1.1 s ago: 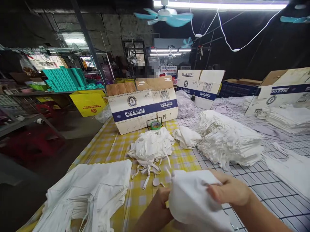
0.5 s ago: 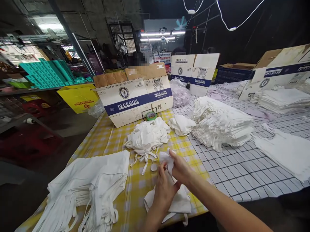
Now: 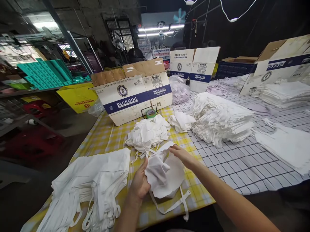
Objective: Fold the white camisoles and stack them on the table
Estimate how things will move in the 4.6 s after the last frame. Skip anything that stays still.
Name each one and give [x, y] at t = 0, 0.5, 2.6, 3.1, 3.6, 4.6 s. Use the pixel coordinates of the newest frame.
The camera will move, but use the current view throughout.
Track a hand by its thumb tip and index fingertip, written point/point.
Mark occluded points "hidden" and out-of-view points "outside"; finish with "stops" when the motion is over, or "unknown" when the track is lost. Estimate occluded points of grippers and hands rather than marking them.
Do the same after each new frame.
white camisole: [165, 174] [163, 167] [182, 160] [188, 208] [204, 215] outside
loose white fabric strap: hidden hidden hidden hidden [165, 177] [233, 215]
right hand: [170, 147]/[168, 148] [175, 154]/[178, 158] [231, 112]/[228, 119] unknown

